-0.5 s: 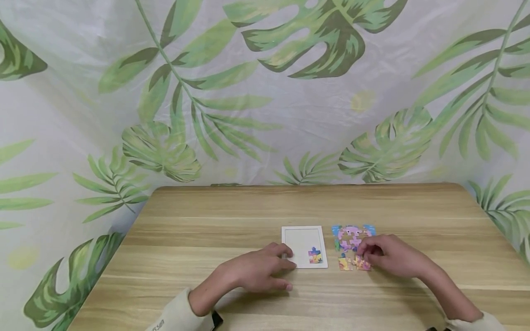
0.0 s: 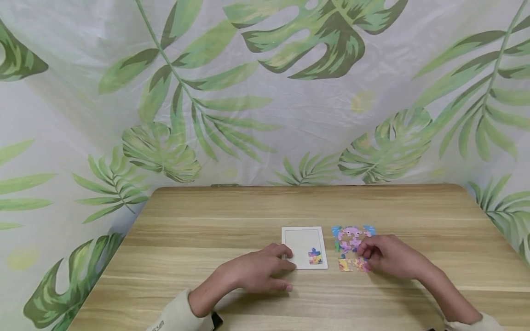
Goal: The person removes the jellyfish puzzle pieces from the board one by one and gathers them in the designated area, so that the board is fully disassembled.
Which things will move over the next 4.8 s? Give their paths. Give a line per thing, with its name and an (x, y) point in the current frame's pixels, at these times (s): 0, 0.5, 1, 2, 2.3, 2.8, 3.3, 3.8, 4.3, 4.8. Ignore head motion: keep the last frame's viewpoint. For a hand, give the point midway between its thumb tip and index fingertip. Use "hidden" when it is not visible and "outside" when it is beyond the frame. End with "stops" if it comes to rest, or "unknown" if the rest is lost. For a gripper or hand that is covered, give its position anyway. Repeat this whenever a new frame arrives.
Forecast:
blue, pink and yellow puzzle corner piece: (315, 257) (315, 257) (315, 257) (315, 257) (315, 257) (316, 258) (316, 257) (319, 256) (341, 257) (355, 259)
left hand: (283, 276) (283, 276) (284, 276) (288, 277) (294, 276) stops
right hand: (353, 260) (352, 259) (350, 259) (319, 252) (309, 251) (305, 254) (307, 252) (310, 246) (327, 248) (343, 250)

